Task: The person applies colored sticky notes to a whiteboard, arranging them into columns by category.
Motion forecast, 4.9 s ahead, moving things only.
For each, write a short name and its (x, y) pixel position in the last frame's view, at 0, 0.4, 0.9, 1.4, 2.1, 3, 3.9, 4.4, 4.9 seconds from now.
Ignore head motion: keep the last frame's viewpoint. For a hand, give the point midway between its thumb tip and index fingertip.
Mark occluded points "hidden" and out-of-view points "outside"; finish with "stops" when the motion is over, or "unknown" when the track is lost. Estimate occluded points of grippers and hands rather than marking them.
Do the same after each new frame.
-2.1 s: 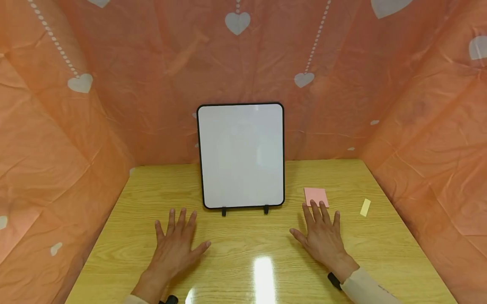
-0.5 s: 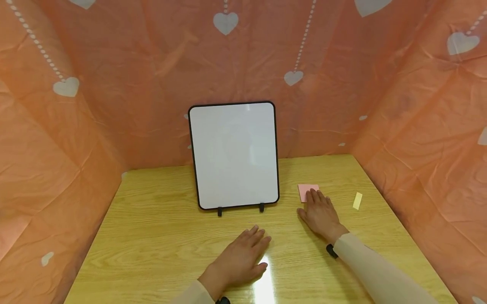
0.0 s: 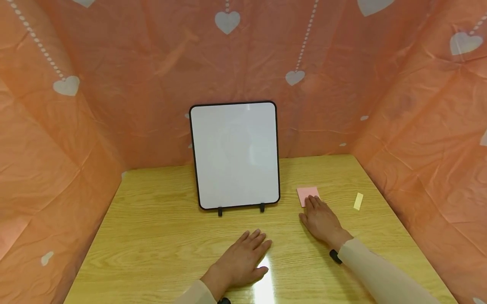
pink sticky note pad: (308, 197) (304, 207) (291, 221) (268, 233) (250, 232) (243, 231) (245, 231) (245, 231) (245, 235)
left hand: (268, 255) (266, 254) (260, 251) (256, 247) (238, 244) (236, 250) (237, 250) (239, 255) unknown
right hand: (301, 207) (300, 217) (289, 235) (270, 247) (258, 243) (250, 241) (249, 245) (247, 243) (248, 247)

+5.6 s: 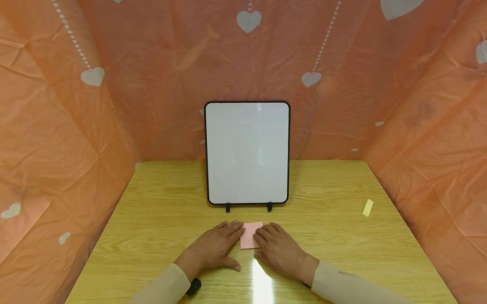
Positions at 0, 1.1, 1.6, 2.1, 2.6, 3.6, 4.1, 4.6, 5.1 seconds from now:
right hand: (252, 246) (253, 244) (252, 247) (253, 247) (255, 242) (252, 236) (253, 236) stops

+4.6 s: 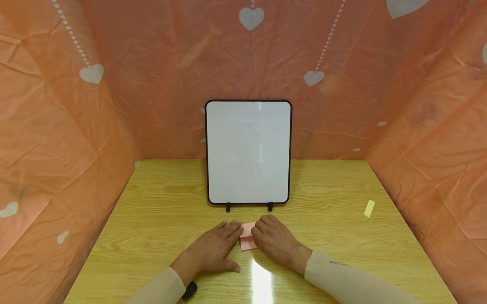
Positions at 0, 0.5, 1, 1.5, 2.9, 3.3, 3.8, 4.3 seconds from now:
pink sticky note: (251, 231) (249, 231) (251, 228) (251, 229) (251, 221) (251, 220) (251, 217) (251, 196)
left hand: (239, 248) (238, 253) (242, 256) (243, 259) stops
right hand: (254, 236) (253, 232) (253, 230) (252, 234) (253, 218) (254, 217) (253, 213) (252, 197)

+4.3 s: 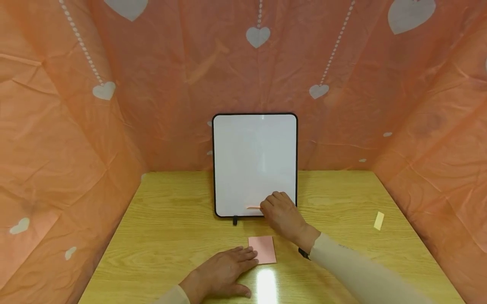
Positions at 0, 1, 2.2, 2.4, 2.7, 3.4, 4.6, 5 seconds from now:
pink sticky note: (258, 208) (240, 147) (237, 148) (236, 149) (237, 150) stops
left hand: (253, 276) (253, 275) (251, 275) (251, 276) (252, 277) (252, 277) (250, 275) (243, 249)
right hand: (259, 209) (245, 149) (239, 153) stops

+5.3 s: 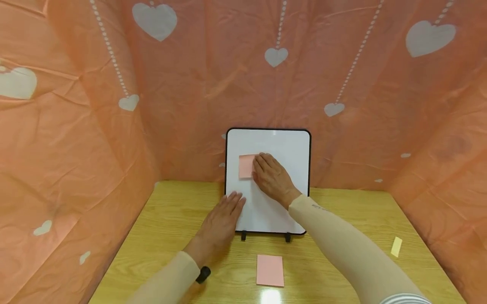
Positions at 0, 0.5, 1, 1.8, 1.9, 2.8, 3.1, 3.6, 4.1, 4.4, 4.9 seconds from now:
left hand: (238, 209) (247, 169) (239, 173) (250, 170) (246, 169) (241, 171) (247, 169) (242, 171) (241, 171) (252, 169) (240, 170)

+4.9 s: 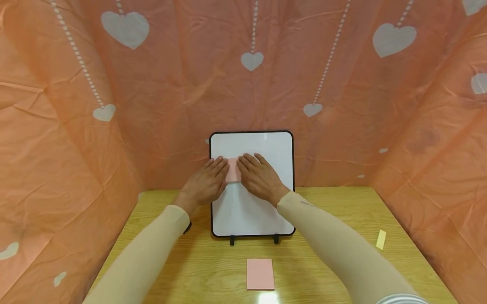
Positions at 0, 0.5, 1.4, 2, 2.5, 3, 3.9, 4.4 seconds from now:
right hand: (236, 170) (242, 170) (243, 172) (246, 186) (257, 210) (264, 248) (265, 283) (265, 281)

